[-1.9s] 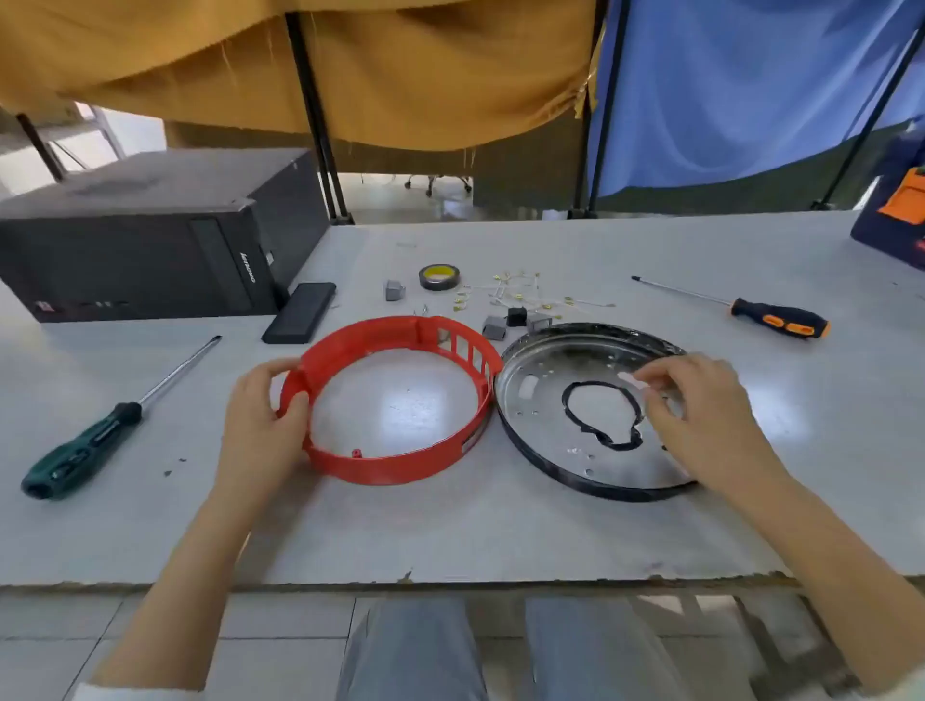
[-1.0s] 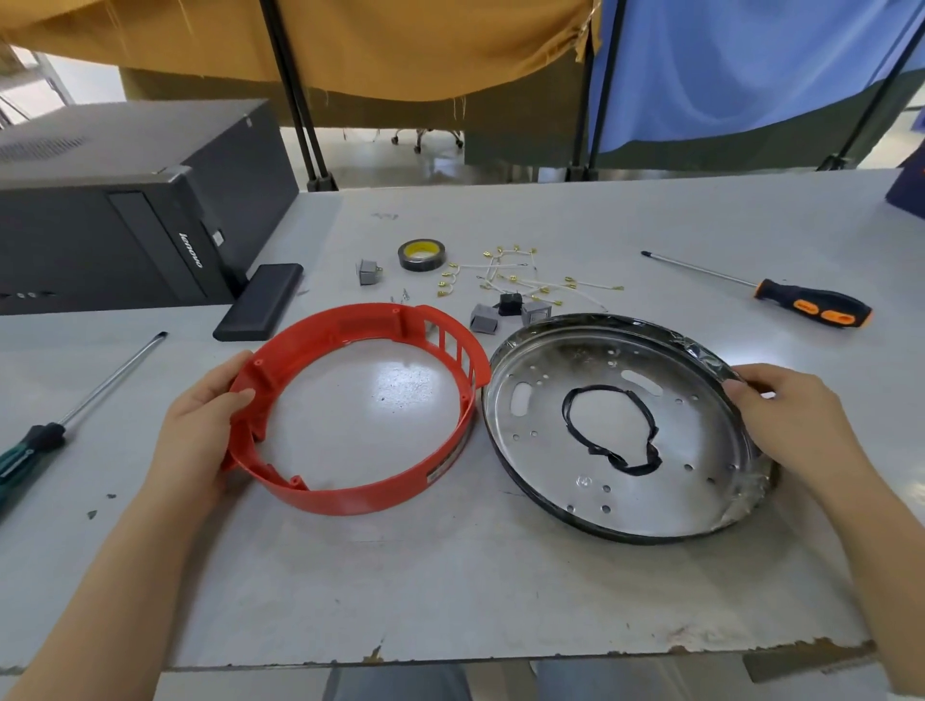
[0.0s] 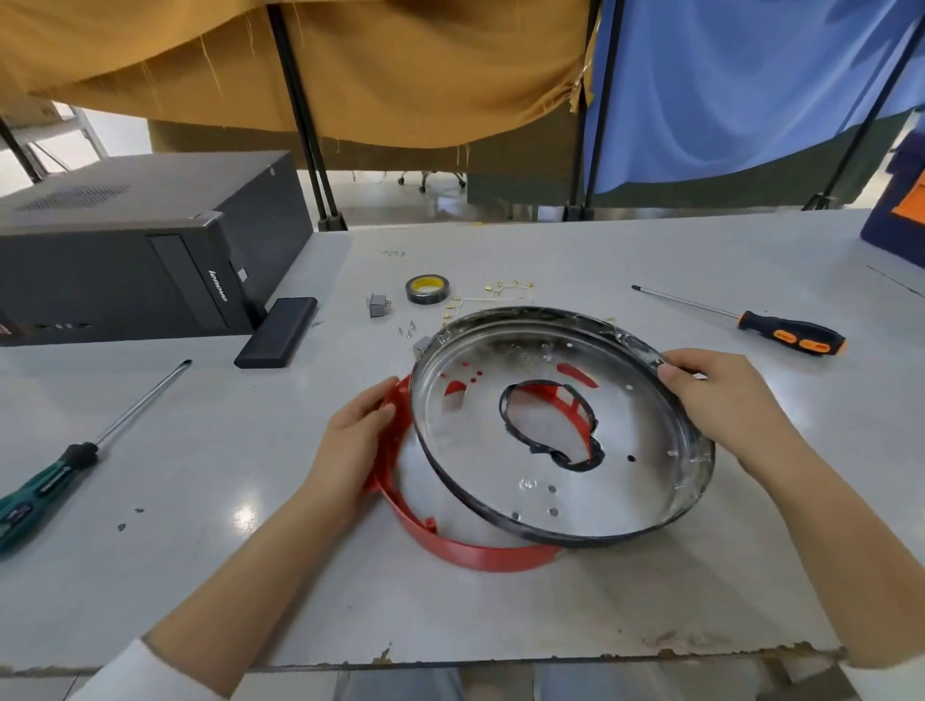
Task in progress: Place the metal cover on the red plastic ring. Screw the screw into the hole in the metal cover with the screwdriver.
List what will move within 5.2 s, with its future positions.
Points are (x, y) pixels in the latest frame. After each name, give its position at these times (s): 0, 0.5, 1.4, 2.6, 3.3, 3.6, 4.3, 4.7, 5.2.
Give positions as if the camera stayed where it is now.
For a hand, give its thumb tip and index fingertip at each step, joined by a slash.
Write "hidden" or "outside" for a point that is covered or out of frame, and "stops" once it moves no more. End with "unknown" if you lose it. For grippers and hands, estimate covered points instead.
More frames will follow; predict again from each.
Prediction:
round metal cover: (561, 426) (529, 436) (509, 427) (519, 429) (521, 423) (520, 426) (495, 430) (490, 426) (505, 428)
left hand: (393, 412)/(407, 386) (378, 380)/(412, 375) (390, 368)/(420, 356) (392, 374)/(401, 354) (375, 385)/(407, 369) (373, 389)/(404, 370) (360, 380)/(399, 361) (386, 363)/(411, 376) (396, 366)/(424, 372)
right hand: (663, 364)/(639, 372) (632, 365)/(612, 370) (590, 352)/(584, 363) (613, 376)/(603, 391) (614, 362)/(592, 366) (610, 366)/(593, 372) (595, 377)/(591, 407) (662, 365)/(670, 360) (640, 384)/(627, 366)

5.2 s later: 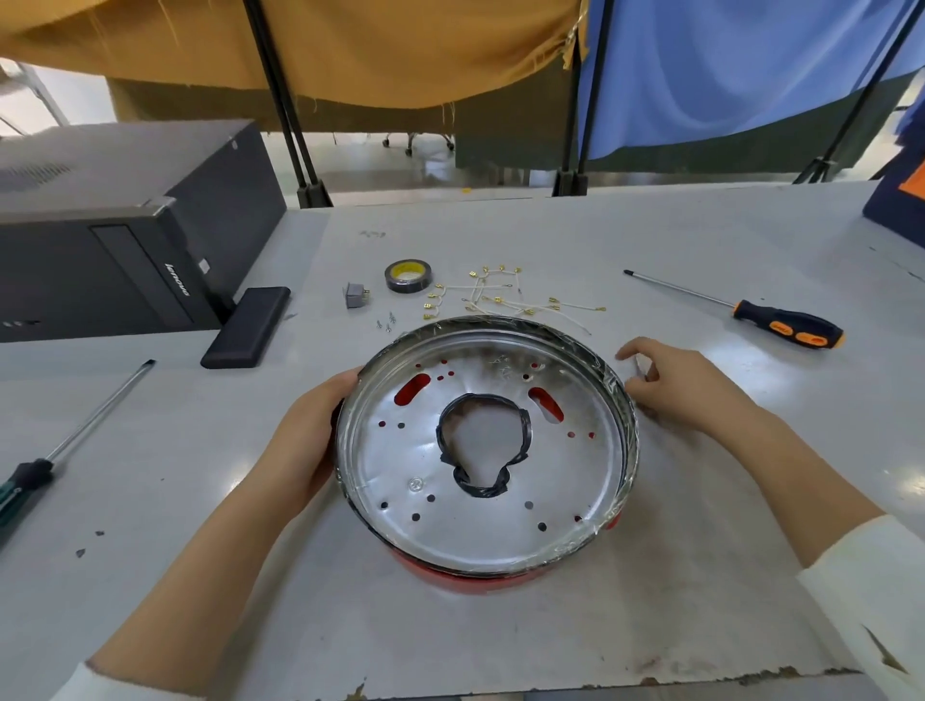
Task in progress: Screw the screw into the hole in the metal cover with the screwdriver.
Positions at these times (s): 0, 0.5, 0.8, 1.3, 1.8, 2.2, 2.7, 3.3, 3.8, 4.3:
slim silver screwdriver: (645, 374) (624, 313) (634, 322) (641, 323) (664, 316) (588, 413) (555, 407) (541, 372) (513, 374) (462, 381)
small screw: hidden hidden hidden hidden (340, 349) (470, 382) (449, 383) (450, 367) (436, 383) (425, 349)
left hand: (369, 377)/(399, 382) (348, 341)/(361, 329) (372, 325)/(371, 314) (377, 321)/(381, 324) (356, 306)/(369, 295) (450, 393)/(457, 387) (448, 391)/(461, 378) (448, 373)/(453, 363) (433, 370)/(444, 343) (355, 366)/(382, 361)
right hand: (630, 384)/(617, 363) (621, 324)/(622, 304) (612, 307)/(628, 315) (622, 299)/(606, 309) (633, 306)/(623, 283) (544, 375)/(549, 394) (520, 395)/(524, 392) (512, 366)/(508, 368) (473, 370)/(472, 371) (457, 416)/(445, 410)

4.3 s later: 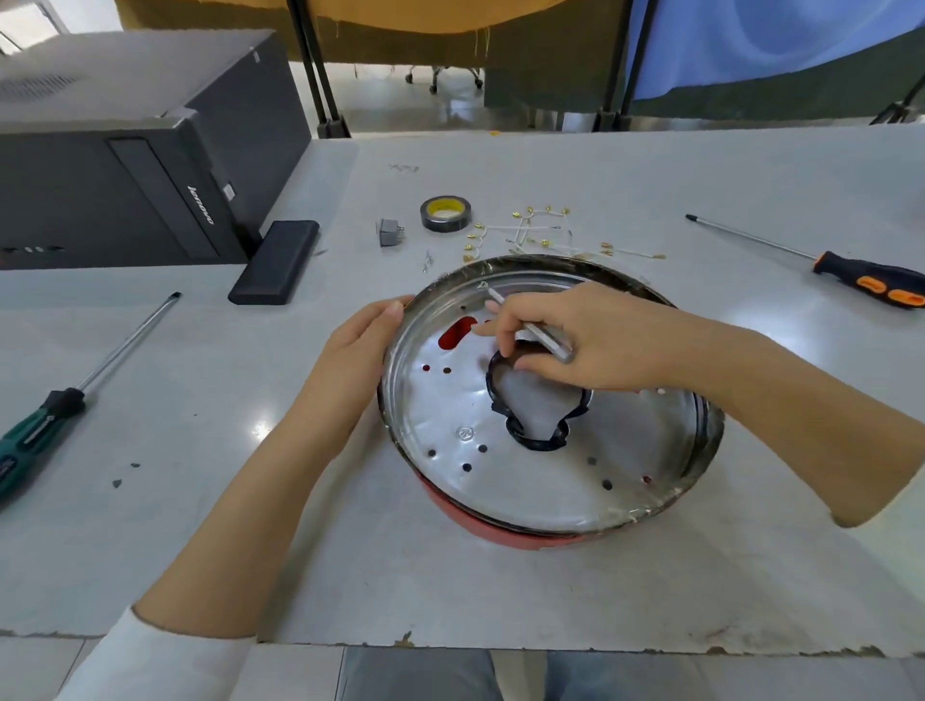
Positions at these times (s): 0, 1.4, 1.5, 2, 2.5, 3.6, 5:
round metal cover: (549, 395) (584, 405) (591, 396) (573, 398) (584, 406) (576, 412) (573, 413)
slim silver screwdriver: (526, 321) (537, 335) (545, 329) (531, 328) (544, 335) (538, 340) (531, 307)
small screw: (481, 285) (486, 298) (495, 292) (483, 288) (500, 295) (497, 297) hidden
left hand: (399, 303)/(428, 299) (413, 358)/(439, 306) (418, 353)/(441, 301) (404, 347)/(423, 349) (400, 377)/(421, 373) (421, 343)/(435, 363) (416, 346)/(436, 364)
right hand: (512, 362)/(503, 354) (551, 368)/(516, 376) (552, 355)/(526, 367) (548, 348)/(510, 356) (567, 352)/(546, 360) (564, 368)/(538, 368) (495, 314)/(490, 326)

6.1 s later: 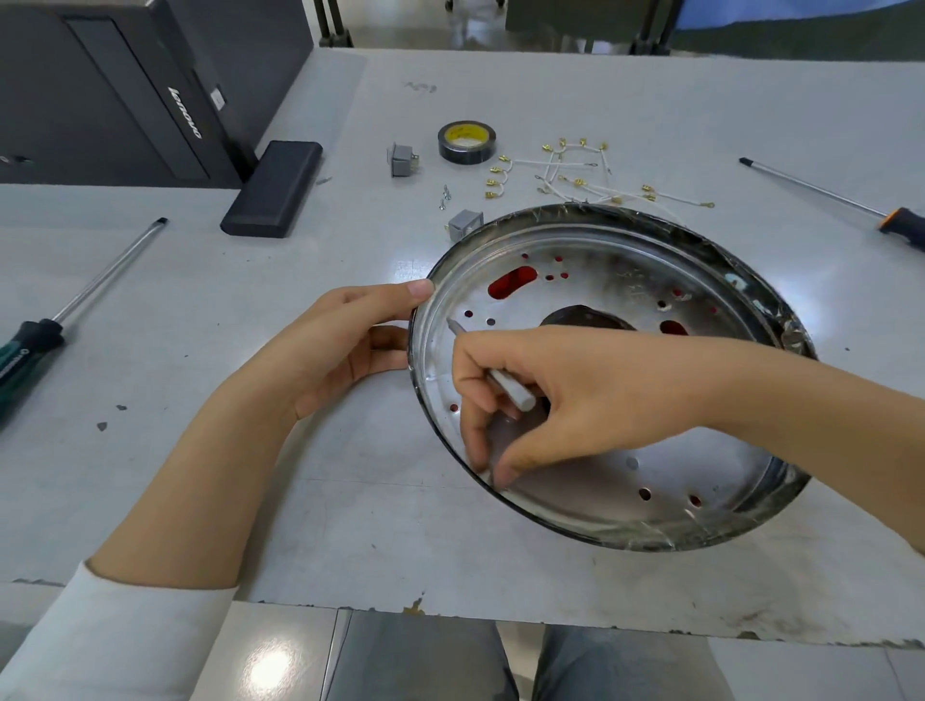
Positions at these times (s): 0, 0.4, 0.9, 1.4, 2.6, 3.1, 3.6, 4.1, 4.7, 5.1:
slim silver screwdriver: (493, 366) (492, 374) (515, 340) (560, 221) (559, 219) (557, 233) (545, 227) (548, 216) (523, 305) (502, 324)
small screw: hidden (499, 488) (498, 447) hidden (457, 251) (464, 263) (458, 271) (458, 256) (451, 367) (448, 403)
left hand: (434, 290)/(457, 316) (441, 290)/(459, 314) (432, 297)/(455, 323) (489, 262)/(489, 231) (470, 269)/(456, 252) (469, 269)/(467, 253) (464, 277)/(465, 257) (472, 255)/(436, 172) (446, 300)/(467, 292) (435, 306)/(458, 324)
right hand: (488, 480)/(488, 418) (492, 473)/(501, 417) (494, 434)/(518, 373) (482, 306)/(543, 243) (551, 200)/(533, 223) (543, 221)/(529, 238) (513, 229)/(514, 235) (530, 196)/(528, 221) (496, 317)/(494, 315) (473, 341)/(487, 345)

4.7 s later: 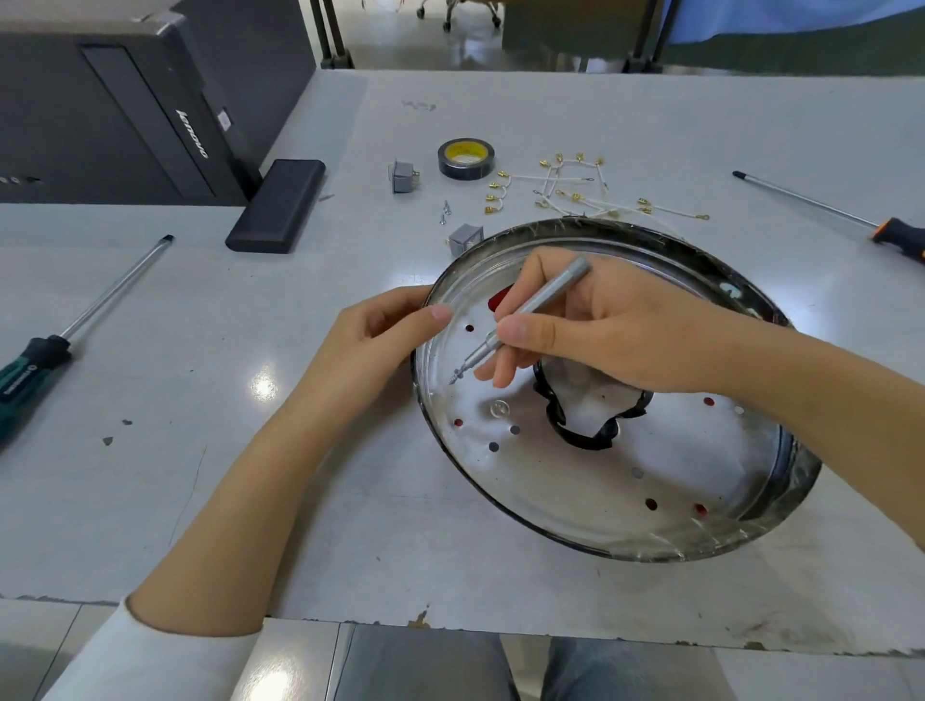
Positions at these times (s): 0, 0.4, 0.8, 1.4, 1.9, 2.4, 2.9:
slim silver screwdriver: (523, 317) (503, 335) (500, 341) (492, 349) (487, 351) (480, 353) (463, 356)
small screw: (454, 379) (450, 413) (455, 416) (456, 420) stops
left hand: (448, 313)/(468, 304) (436, 319)/(459, 336) (438, 317)/(465, 330) (436, 321)/(467, 331) (435, 319)/(469, 317) (434, 319)/(457, 340) (431, 318)/(464, 335)
right hand: (497, 328)/(495, 327) (475, 353)/(488, 356) (468, 362)/(481, 366) (458, 375)/(470, 376) (456, 376)/(468, 377) (438, 374)/(482, 388) (427, 380)/(472, 365)

